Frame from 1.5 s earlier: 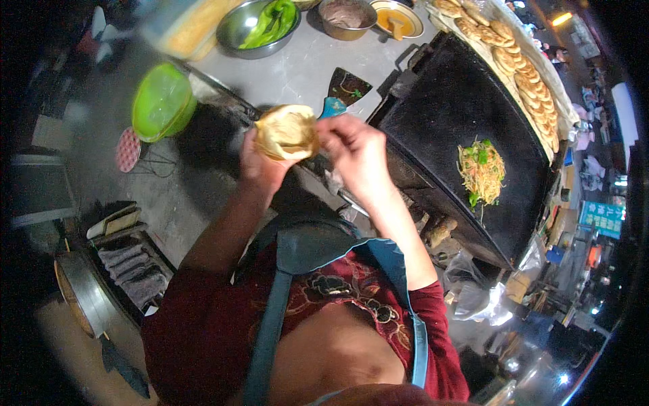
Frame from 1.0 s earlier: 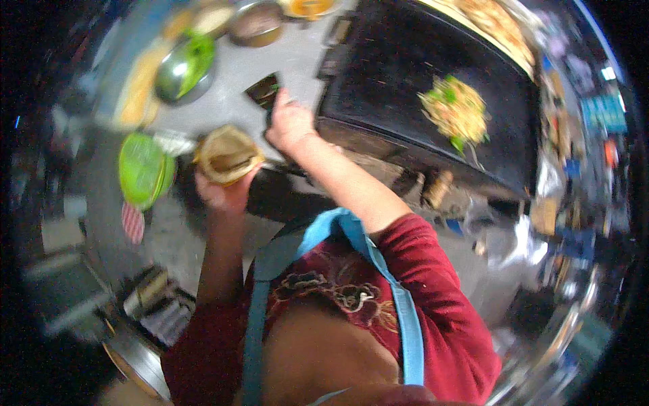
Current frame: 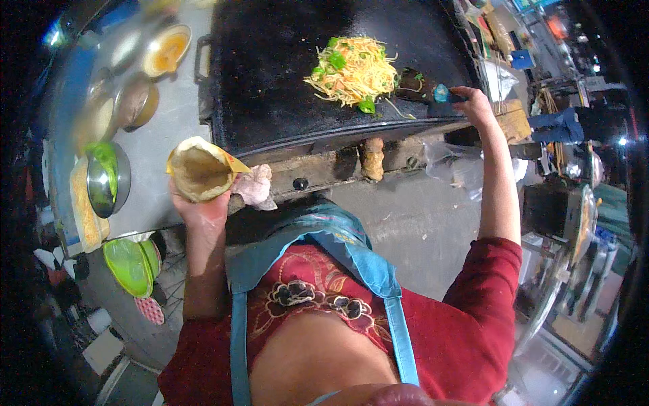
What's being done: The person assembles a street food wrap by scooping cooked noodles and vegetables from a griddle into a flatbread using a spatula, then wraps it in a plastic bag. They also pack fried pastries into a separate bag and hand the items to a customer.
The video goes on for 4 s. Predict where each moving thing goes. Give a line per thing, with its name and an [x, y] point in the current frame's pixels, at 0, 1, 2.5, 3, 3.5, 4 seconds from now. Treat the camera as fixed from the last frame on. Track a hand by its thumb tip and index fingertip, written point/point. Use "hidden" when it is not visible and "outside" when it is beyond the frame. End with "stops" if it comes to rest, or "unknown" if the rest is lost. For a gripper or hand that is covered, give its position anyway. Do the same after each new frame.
flatbread pocket in yellow paper wrapper: [202, 170] [268, 113] [291, 97] [338, 83] [334, 72] [287, 99]
metal spatula with blue handle: [431, 90] [410, 75] [409, 77] [403, 68] [415, 49] [432, 75]
pile of stir-fried noodles and vegetables: [353, 71] [362, 67] [351, 63] [325, 49] stops
left hand: [170, 175]/[190, 149] [233, 109]/[259, 88] [256, 89]/[286, 79] [307, 72]/[337, 63] [296, 68]/[327, 58] [248, 97]/[282, 80]
right hand: [457, 107]/[453, 90] [426, 95]/[430, 75] [422, 99]/[423, 81] [443, 99]/[437, 69] [449, 90]/[454, 59] [457, 91]/[453, 76]

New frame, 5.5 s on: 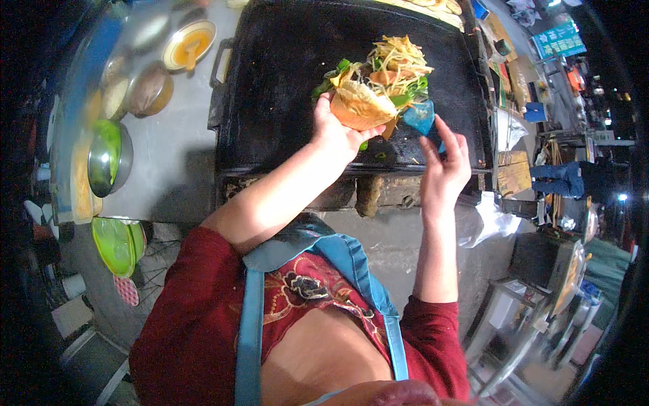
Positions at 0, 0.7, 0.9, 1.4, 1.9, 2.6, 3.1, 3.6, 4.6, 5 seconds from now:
flatbread pocket in yellow paper wrapper: [363, 105] [367, 97] [367, 94] [369, 96] [360, 110] [275, 116] [305, 112] [337, 101] [363, 95] [364, 102]
metal spatula with blue handle: [414, 107] [427, 98] [427, 93] [468, 86] [430, 94] [401, 143] [400, 114] [437, 98] [428, 79] [423, 90]
pile of stir-fried noodles and vegetables: [390, 69] [382, 67] [371, 68] [336, 76] [336, 76] [336, 76] [364, 86] [389, 72] [338, 70] [338, 70]
left hand: [326, 90]/[358, 83] [335, 80]/[366, 77] [332, 80]/[363, 75] [332, 83]/[362, 81] [328, 93]/[356, 94] [242, 105]/[273, 96] [271, 103]/[301, 96] [303, 86]/[332, 84] [327, 76]/[358, 77] [330, 77]/[355, 80]
right hand: [426, 142]/[438, 119] [450, 155]/[452, 122] [456, 153]/[459, 120] [489, 142]/[501, 116] [447, 141]/[458, 116] [418, 166]/[426, 153] [408, 138]/[414, 127] [458, 137]/[467, 115] [451, 128]/[459, 106] [452, 135]/[461, 114]

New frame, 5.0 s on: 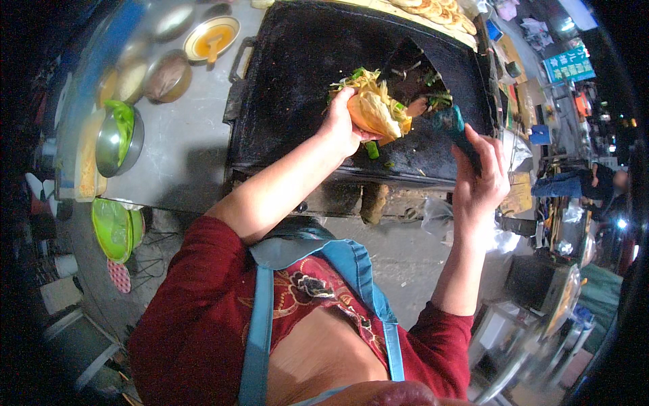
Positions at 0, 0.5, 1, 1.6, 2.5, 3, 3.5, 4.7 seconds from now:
flatbread pocket in yellow paper wrapper: [378, 112] [340, 96] [275, 121] [258, 144] [278, 145] [315, 121] [360, 112] [368, 108]
metal spatula with blue handle: [436, 104] [455, 107] [381, 109] [403, 140] [389, 133] [407, 138] [434, 124] [424, 119]
pile of stir-fried noodles and vegetables: [356, 81] [356, 81] [361, 105] [366, 97] [370, 97] [381, 100] [403, 104] [372, 91]
left hand: [348, 84]/[370, 90] [307, 83]/[336, 79] [235, 109]/[273, 99] [219, 140]/[253, 127] [241, 138]/[279, 123] [281, 108]/[311, 103] [334, 93]/[362, 93] [341, 89]/[369, 91]
right hand: [460, 148]/[470, 128] [460, 153]/[476, 138] [398, 140]/[409, 122] [431, 161]/[432, 141] [394, 151]/[407, 139] [408, 163]/[422, 150] [461, 165]/[465, 132] [452, 175]/[457, 144]

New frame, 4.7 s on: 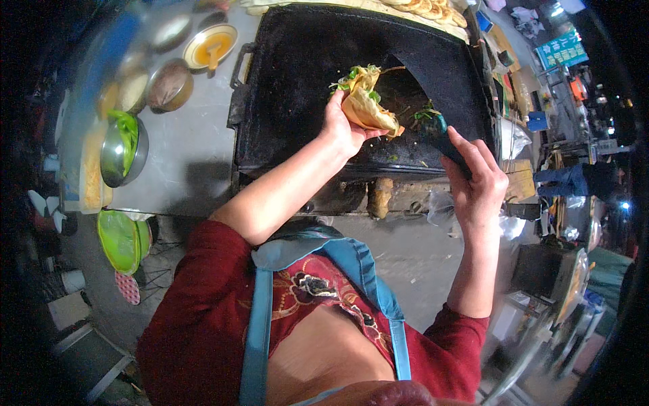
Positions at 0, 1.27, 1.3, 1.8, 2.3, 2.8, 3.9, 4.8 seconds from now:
flatbread pocket in yellow paper wrapper: [367, 105] [317, 111] [318, 110] [350, 112] [351, 113] [350, 111] [334, 79] [348, 107]
metal spatula with blue handle: [422, 110] [407, 129] [408, 129] [416, 122] [402, 119] [413, 123] [420, 147] [411, 129]
left hand: [340, 87]/[368, 88] [285, 102]/[316, 93] [288, 102]/[318, 93] [318, 97]/[346, 96] [319, 97]/[350, 95] [315, 97]/[346, 94] [298, 77]/[327, 67] [313, 101]/[343, 93]
right hand: [453, 162]/[455, 130] [416, 153]/[423, 143] [416, 153]/[423, 142] [430, 172]/[440, 150] [429, 176]/[436, 158] [432, 177]/[441, 161] [427, 190]/[441, 169] [428, 179]/[441, 157]

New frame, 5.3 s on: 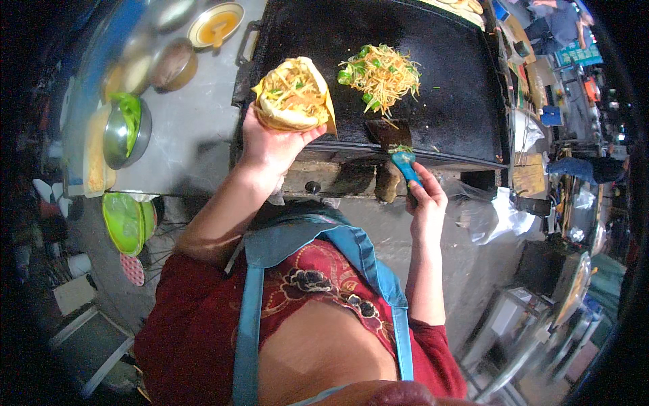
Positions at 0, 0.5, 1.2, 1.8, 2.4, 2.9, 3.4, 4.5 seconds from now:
flatbread pocket in yellow paper wrapper: [293, 95] [297, 117] [297, 113] [307, 105] [317, 97] [319, 94] [315, 95] [348, 78]
metal spatula with blue handle: [400, 149] [388, 125] [401, 105] [421, 128] [429, 102] [428, 98] [448, 115] [448, 92]
pile of stir-fried noodles and vegetables: [380, 75] [374, 74] [380, 68] [385, 71] [385, 68] [384, 73] [386, 74] [408, 61]
left hand: [262, 95]/[296, 81] [266, 113]/[301, 99] [265, 110]/[298, 94] unknown
right hand: [412, 182]/[418, 162] [392, 171]/[404, 151] [399, 147]/[406, 128] [432, 162]/[432, 147] [443, 136]/[449, 112] [451, 124]/[445, 102] [458, 145]/[465, 129] [452, 128]/[460, 107]

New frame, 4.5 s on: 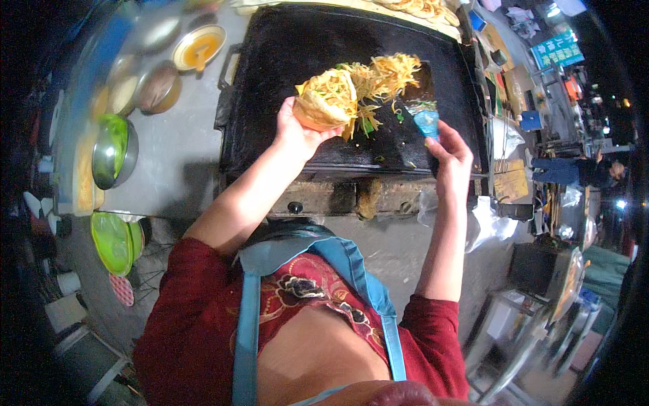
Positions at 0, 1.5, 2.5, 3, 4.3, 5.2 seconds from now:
flatbread pocket in yellow paper wrapper: [326, 99] [353, 117] [317, 106] [290, 132] [224, 182] [224, 192]
metal spatula with blue handle: [423, 108] [411, 108] [418, 141] [380, 151] [357, 156] [357, 156]
pile of stir-fried noodles and vegetables: [381, 81] [354, 89] stops
left hand: [293, 97]/[320, 90] [328, 94]/[360, 95] [285, 101]/[313, 91] [253, 131]/[284, 115] [202, 184]/[222, 161] [181, 179]/[176, 172]
right hand: [428, 143]/[435, 122] [417, 148]/[428, 124] [424, 174]/[435, 155] [384, 177]/[391, 154] [222, 235]/[222, 138] [222, 208]/[236, 158]

